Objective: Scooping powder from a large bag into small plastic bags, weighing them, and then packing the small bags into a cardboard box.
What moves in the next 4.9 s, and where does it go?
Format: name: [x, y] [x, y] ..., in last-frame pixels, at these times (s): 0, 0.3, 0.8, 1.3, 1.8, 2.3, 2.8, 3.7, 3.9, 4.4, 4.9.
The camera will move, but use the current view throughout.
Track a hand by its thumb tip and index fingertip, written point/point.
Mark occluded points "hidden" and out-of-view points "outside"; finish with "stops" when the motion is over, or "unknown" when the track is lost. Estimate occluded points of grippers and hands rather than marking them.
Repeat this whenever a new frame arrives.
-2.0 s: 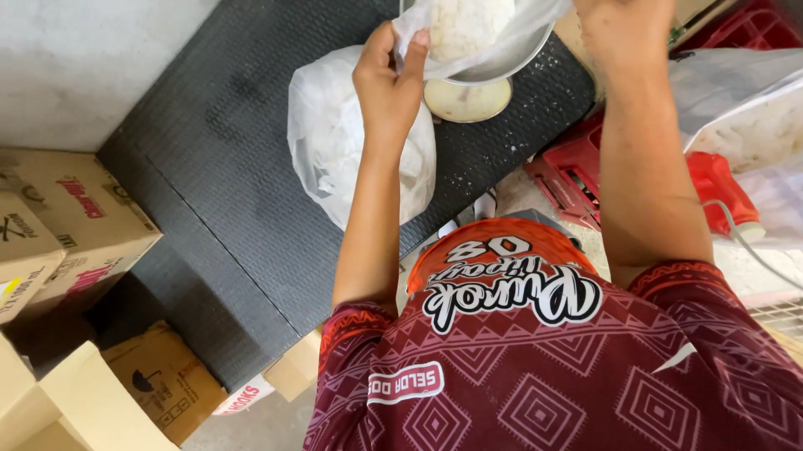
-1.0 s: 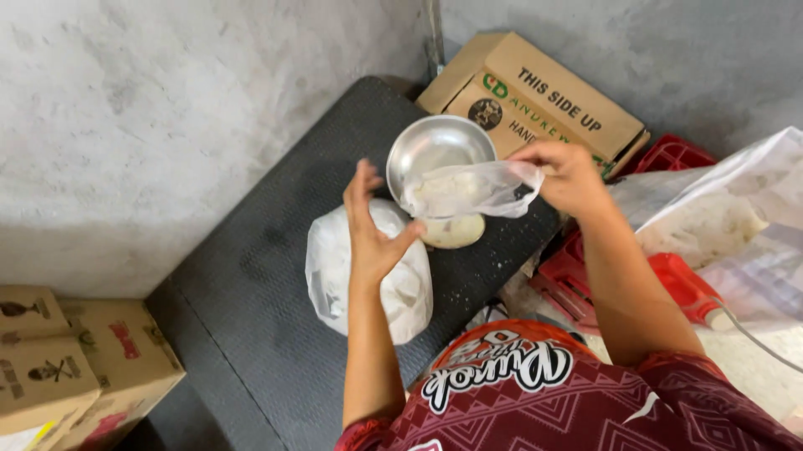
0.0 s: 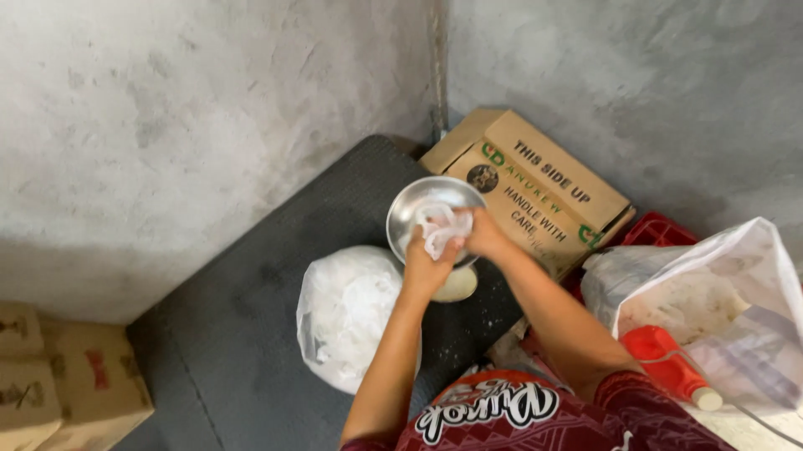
small plastic bag of white powder: [442, 231] [416, 220] [412, 224] [437, 215] [432, 228] [421, 207] [432, 232] [432, 220] [431, 214] [430, 222] [428, 231]
left hand: [455, 241]/[446, 222] [458, 256]/[426, 218] [454, 227]/[442, 207] [431, 222]/[436, 203] [431, 231]/[427, 220] [418, 198]/[419, 192] [427, 223]/[427, 215] [423, 215]/[426, 203] [427, 220]/[429, 207] [434, 230]/[430, 224] [422, 225]/[420, 224]
right hand: [451, 237]/[444, 226] [425, 216]/[422, 204] [414, 235]/[409, 218] [467, 157]/[476, 142] [456, 181]/[453, 173] [441, 272]/[433, 263] [456, 218]/[451, 210] [434, 231]/[434, 221] [438, 227]/[440, 223] [446, 228]/[445, 224] [434, 229]/[438, 224]

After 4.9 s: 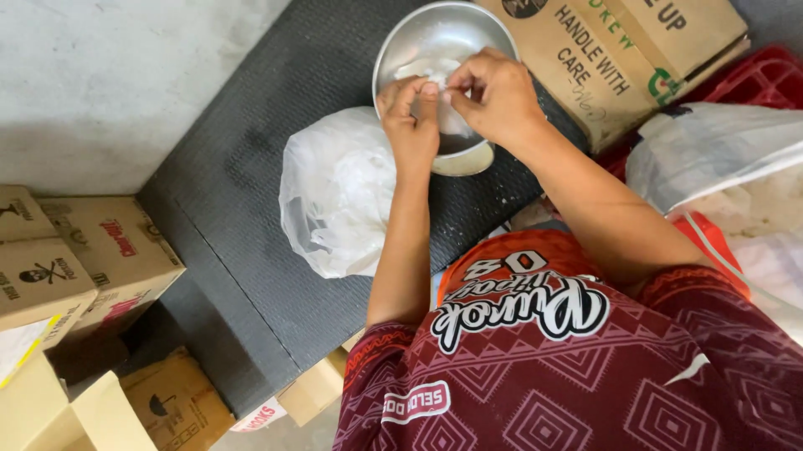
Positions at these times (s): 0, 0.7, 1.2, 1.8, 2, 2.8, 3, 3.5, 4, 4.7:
small plastic bag of white powder: [442, 95] [437, 95] [428, 99] [425, 144] [416, 218] outside outside outside outside outside
left hand: [433, 86]/[431, 84] [431, 105]/[417, 90] [426, 111]/[400, 83] [416, 152]/[404, 149] [400, 224]/[387, 222] outside outside outside outside outside
right hand: [451, 91]/[457, 84] [437, 78]/[438, 77] [443, 106]/[440, 57] [436, 127]/[412, 118] [421, 188]/[397, 191] outside outside outside outside outside

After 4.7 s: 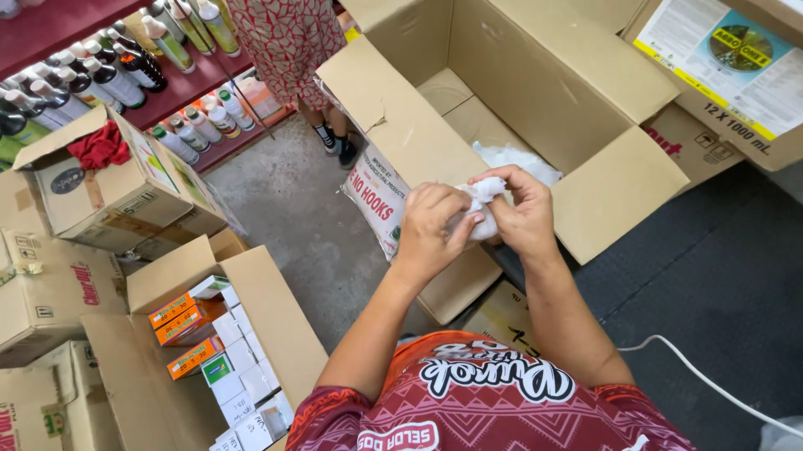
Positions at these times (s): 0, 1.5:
small plastic bag of white powder: [481, 207] [363, 139]
left hand: [480, 216]/[466, 205] [357, 133]/[360, 117]
right hand: [484, 190]/[477, 183] [376, 126]/[378, 115]

